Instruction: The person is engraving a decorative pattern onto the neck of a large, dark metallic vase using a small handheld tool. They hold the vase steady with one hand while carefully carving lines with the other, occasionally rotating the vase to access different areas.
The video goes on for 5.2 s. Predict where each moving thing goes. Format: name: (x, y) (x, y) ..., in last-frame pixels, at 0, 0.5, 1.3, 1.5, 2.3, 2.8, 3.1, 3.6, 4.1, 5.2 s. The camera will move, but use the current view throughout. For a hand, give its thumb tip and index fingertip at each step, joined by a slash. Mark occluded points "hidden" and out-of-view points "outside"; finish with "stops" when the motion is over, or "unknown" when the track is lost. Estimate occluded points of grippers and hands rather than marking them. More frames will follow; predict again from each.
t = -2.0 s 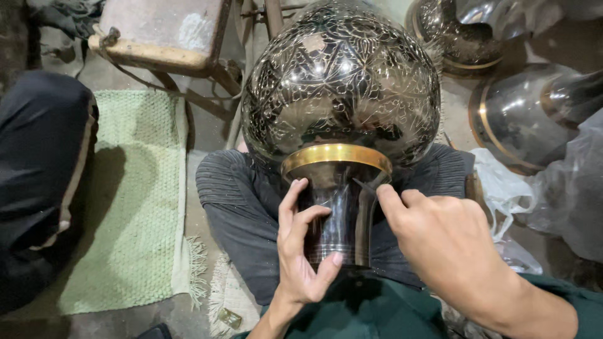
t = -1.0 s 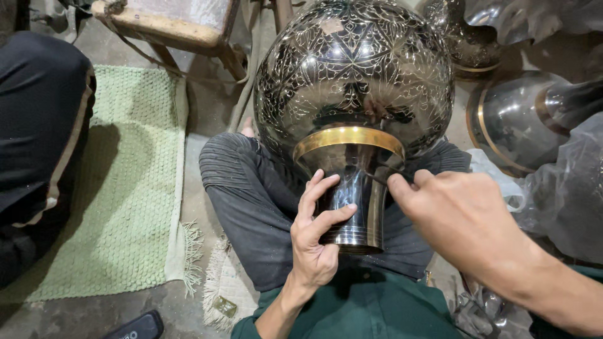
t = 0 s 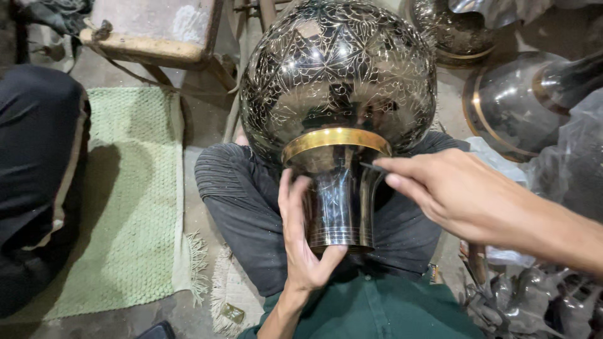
large engraved dark metal vase: (337, 106) (340, 108) (338, 106) (338, 108) (337, 112) (338, 111) (338, 106) (339, 101) (323, 109) (351, 88)
two-pronged metal divider tool: (381, 170) (369, 171) (392, 187) (398, 187) (384, 172) (388, 171) (427, 175) (420, 121) (438, 28) (422, 179)
left hand: (341, 240)/(311, 189) (316, 211)/(343, 210) (305, 212)/(338, 210) (302, 212)/(337, 210) (296, 216)/(337, 209) (293, 215)/(334, 212) (291, 208)/(306, 198) (257, 40)/(255, 30) (237, 126)/(255, 116) (375, 203)/(382, 167)
right hand: (387, 177)/(373, 158) (377, 179)/(364, 164) (391, 205)/(388, 163) (390, 204)/(384, 162) (417, 189)/(376, 161) (409, 184)/(379, 159) (426, 198)/(416, 145) (409, 116)/(395, 112) (429, 34)/(435, 32) (409, 187)/(423, 158)

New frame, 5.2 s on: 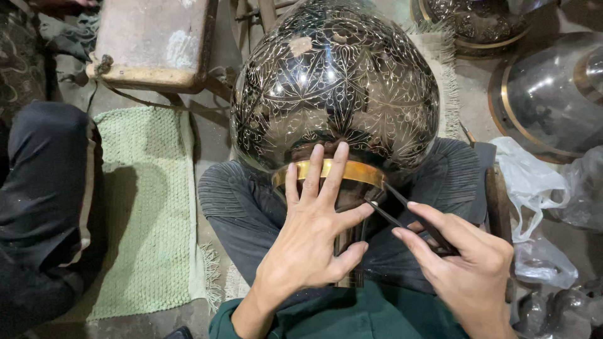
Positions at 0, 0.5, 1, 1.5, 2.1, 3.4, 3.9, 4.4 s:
two-pronged metal divider tool: (415, 224) (414, 225) (402, 223) (377, 206) (360, 205) (381, 214) (386, 225) (401, 223)
left hand: (363, 251)/(370, 210) (363, 251)/(371, 211) (351, 244)/(351, 225) (321, 249)/(333, 224) (321, 253)/(333, 225) (320, 257)/(331, 228) (318, 254)/(329, 233) (312, 257)/(323, 235)
right hand: (402, 232)/(415, 202) (402, 233)/(412, 202) (397, 233)/(404, 202) (412, 238)/(380, 196) (391, 230)/(366, 193) (421, 269)/(374, 213) (389, 245)/(389, 200) (399, 239)/(380, 200)

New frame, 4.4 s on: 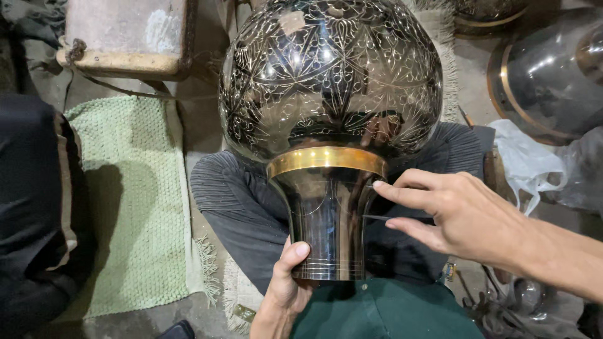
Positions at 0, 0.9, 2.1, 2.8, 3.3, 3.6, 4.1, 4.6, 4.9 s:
large engraved dark metal vase: (330, 118) (326, 118) (329, 106) (330, 108) (321, 111) (317, 119) (312, 124) stops
two-pronged metal divider tool: (396, 211) (391, 189) (418, 198) (409, 206) (369, 194) (365, 191) (360, 190) (357, 190) (356, 198)
left hand: (304, 246)/(315, 222) (297, 246)/(315, 238) (367, 245)/(366, 198) (367, 244)/(369, 193) (357, 232)/(346, 199) (324, 238)/(272, 188) (332, 245)/(273, 184) stops
right hand: (393, 227)/(374, 186) (416, 207)/(370, 178) (407, 213)/(420, 173) (401, 218)/(406, 177) (409, 226)/(383, 181) (413, 209)/(395, 182) (410, 197)/(392, 179) (400, 199)/(393, 177) (391, 210)/(384, 191)

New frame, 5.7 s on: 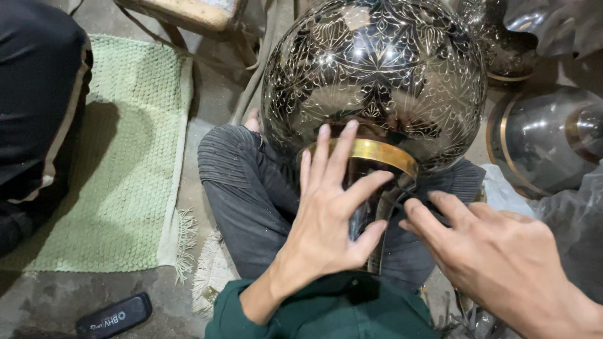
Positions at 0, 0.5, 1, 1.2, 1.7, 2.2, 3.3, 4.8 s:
large engraved dark metal vase: (370, 113) (388, 106) (386, 105) (385, 105) (400, 96) (400, 96) (400, 96) (393, 98)
two-pronged metal divider tool: (407, 202) (402, 210) (404, 216) (405, 218) (445, 229) (437, 218) (431, 207) (445, 206)
left hand: (379, 227)/(386, 177) (369, 234)/(389, 195) (384, 240)/(392, 218) (387, 241)/(397, 208) (430, 236)/(428, 210) (436, 240)/(424, 230) (436, 241)/(423, 223) (387, 215)/(405, 188)
right hand: (422, 237)/(420, 205) (443, 261)/(408, 219) (425, 253)/(408, 220) (432, 251)/(408, 221) (438, 232)/(438, 213) (430, 214)/(437, 201) (435, 213)/(434, 200) (434, 216)/(455, 183)

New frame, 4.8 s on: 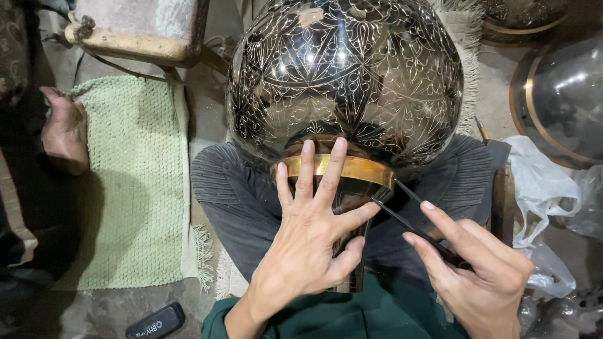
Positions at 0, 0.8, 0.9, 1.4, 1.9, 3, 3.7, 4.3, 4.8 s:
large engraved dark metal vase: (343, 118) (335, 125) (329, 127) (327, 128) (335, 129) (344, 125) (339, 129) stops
two-pronged metal divider tool: (424, 226) (387, 223) (385, 222) (381, 220) (381, 228) (375, 219) (359, 221) stops
left hand: (359, 243)/(376, 210) (313, 242)/(316, 226) (312, 243)/(315, 228) (310, 245)/(315, 228) (311, 243)/(316, 227) (298, 229)/(331, 225) (313, 235)/(342, 237) stops
right hand: (415, 236)/(430, 201) (414, 260)/(386, 227) (419, 262)/(388, 226) (418, 262)/(383, 222) (420, 256)/(391, 234) (401, 245)/(383, 206) (375, 243)/(381, 216) (384, 247)/(376, 217) (383, 244)/(382, 218)

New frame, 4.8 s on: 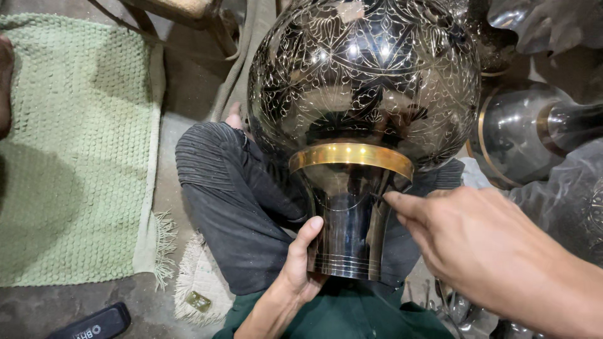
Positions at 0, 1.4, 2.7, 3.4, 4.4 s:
large engraved dark metal vase: (360, 116) (354, 120) (356, 119) (383, 111) (376, 112)
two-pronged metal divider tool: (386, 200) (409, 219) (421, 222) (412, 220) (411, 218)
left hand: (318, 220)/(344, 224) (300, 217)/(332, 218) (327, 222)/(296, 184) (378, 225)/(365, 127) (366, 239)/(300, 147)
right hand: (413, 221)/(402, 201) (418, 249)/(404, 204) (418, 243)/(410, 197) (406, 239)/(408, 198) (405, 236)/(404, 195)

